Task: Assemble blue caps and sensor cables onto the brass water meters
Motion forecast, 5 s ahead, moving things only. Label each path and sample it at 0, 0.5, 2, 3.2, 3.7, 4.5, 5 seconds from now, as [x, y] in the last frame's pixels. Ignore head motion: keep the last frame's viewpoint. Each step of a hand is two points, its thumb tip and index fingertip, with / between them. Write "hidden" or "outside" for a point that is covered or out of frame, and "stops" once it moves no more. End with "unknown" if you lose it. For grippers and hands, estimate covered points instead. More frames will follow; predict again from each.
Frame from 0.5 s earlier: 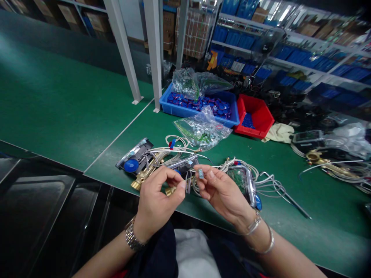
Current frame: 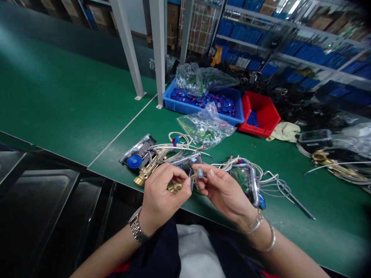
brass water meter with blue cap and cables: [184, 167] [184, 167] [185, 171] [185, 177] [183, 175] stops
small clear seal with green wire: [200, 173] [198, 174] [189, 176] [187, 163] hidden hidden hidden
left hand: [186, 179]/[185, 183] [186, 179]/[185, 183] [183, 179]/[194, 170] [183, 163]/[189, 161] [182, 162]/[188, 159] stops
right hand: [206, 171]/[194, 167] [203, 173]/[193, 168] [196, 178]/[191, 176] [189, 165]/[189, 163] [191, 161]/[190, 167] [188, 163]/[184, 161] [187, 162]/[186, 160]

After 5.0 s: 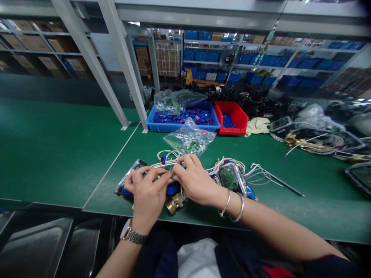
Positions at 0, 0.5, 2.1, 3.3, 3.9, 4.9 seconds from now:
brass water meter with blue cap and cables: [173, 189] [174, 189] [174, 175] stops
brass water meter with blue cap and cables: [233, 180] [233, 180] [229, 185] [219, 184] [226, 188] [231, 188]
small clear seal with green wire: hidden hidden hidden [196, 141] [245, 163] [223, 169]
left hand: [169, 178]/[174, 174] [169, 178]/[172, 176] [221, 195]/[226, 176] [208, 199]/[222, 175] [209, 180]/[208, 183] [232, 194]/[222, 181]
right hand: [176, 176]/[175, 174] [175, 177]/[173, 174] [233, 173]/[231, 167] [199, 144]/[197, 144] [245, 165]/[245, 168] [223, 166]/[221, 171]

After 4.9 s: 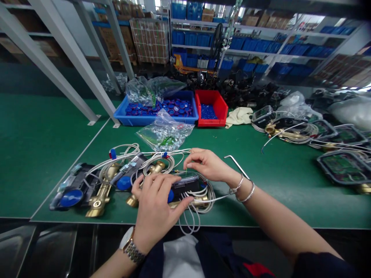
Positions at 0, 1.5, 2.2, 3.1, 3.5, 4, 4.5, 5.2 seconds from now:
brass water meter with blue cap and cables: [184, 192] [184, 190] [184, 190] [184, 190] [184, 190] [184, 190] [184, 190] [181, 200]
small clear seal with green wire: [187, 168] [217, 171] [205, 187] [199, 190] [198, 191] [195, 193] [193, 194] [189, 200]
left hand: [190, 196]/[181, 182] [188, 204]/[189, 207] [188, 196]/[187, 200] [187, 196]/[185, 201] [186, 199]/[187, 203] [187, 199]/[190, 197] [185, 206]/[184, 188] [183, 201]/[189, 187]
right hand: [188, 164]/[185, 170] [215, 172]/[211, 173] [210, 186]/[200, 180] [203, 190]/[194, 184] [201, 193]/[195, 183] [199, 197]/[192, 187] [195, 200]/[196, 175] [186, 205]/[191, 186]

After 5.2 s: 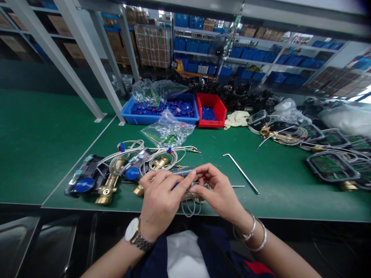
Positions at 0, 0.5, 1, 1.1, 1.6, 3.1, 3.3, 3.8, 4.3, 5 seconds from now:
small clear seal with green wire: [194, 184] [188, 186] [190, 183] [189, 184] hidden [194, 174] [193, 173] hidden hidden [191, 175]
left hand: [188, 185]/[194, 172] [184, 186]/[194, 179] [183, 184]/[191, 179] [183, 184]/[191, 179] [185, 179]/[192, 174] [191, 173]/[195, 170] [191, 172]/[195, 169] [191, 172]/[195, 173] [184, 179]/[187, 167] [179, 183]/[180, 168]
right hand: [191, 188]/[194, 173] [194, 188]/[189, 188] [193, 185]/[190, 185] [194, 184]/[192, 188] [195, 178]/[194, 182] [198, 171]/[196, 177] [197, 172]/[196, 176] [197, 174]/[194, 176] [192, 158]/[192, 162] [174, 140]/[175, 138]

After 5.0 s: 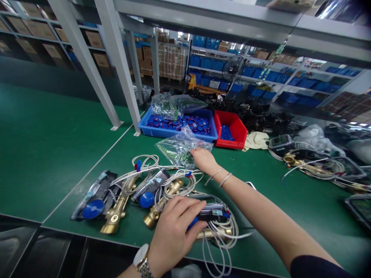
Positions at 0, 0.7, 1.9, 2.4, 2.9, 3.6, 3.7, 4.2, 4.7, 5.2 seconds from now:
brass water meter with blue cap and cables: [206, 218] [205, 218] [208, 220] [216, 227] [222, 236] [214, 230] [212, 229] [207, 227] [204, 224] [205, 224]
small clear seal with green wire: hidden hidden [205, 165] [215, 181] [249, 194] [230, 184] [230, 184] [204, 192] [201, 189] [198, 196]
left hand: [204, 224]/[208, 205] [204, 222]/[207, 204] [204, 222]/[208, 205] [209, 223]/[210, 197] [214, 237]/[210, 244] [204, 234]/[201, 246] [203, 235]/[200, 247] [201, 237]/[192, 214] [196, 231]/[194, 212] [196, 231]/[194, 211]
right hand: [191, 158]/[192, 156] [196, 162]/[193, 158] [208, 171]/[205, 166] [219, 190]/[212, 189] [239, 218]/[229, 212] [228, 221]/[228, 228] [225, 224]/[223, 228] [205, 190]/[203, 194] [202, 188]/[200, 191] [201, 198]/[199, 202]

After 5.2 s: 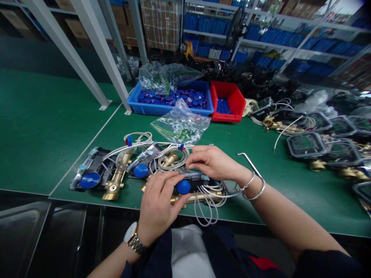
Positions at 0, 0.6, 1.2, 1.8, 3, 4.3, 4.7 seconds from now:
brass water meter with blue cap and cables: [192, 185] [195, 189] [199, 189] [199, 189] [199, 189] [197, 192] [200, 193]
small clear seal with green wire: [188, 164] [212, 147] [210, 156] [220, 178] [214, 187] [199, 195] hidden
left hand: [186, 193]/[184, 177] [195, 190]/[190, 181] [193, 197]/[189, 200] [197, 195]/[198, 193] [203, 195]/[202, 201] [194, 194]/[205, 188] [193, 195]/[205, 193]
right hand: [190, 166]/[188, 170] [188, 168]/[179, 165] [207, 162]/[210, 164] [222, 177]/[217, 170] [218, 186]/[207, 181] [204, 197]/[202, 196] [208, 195]/[207, 204]

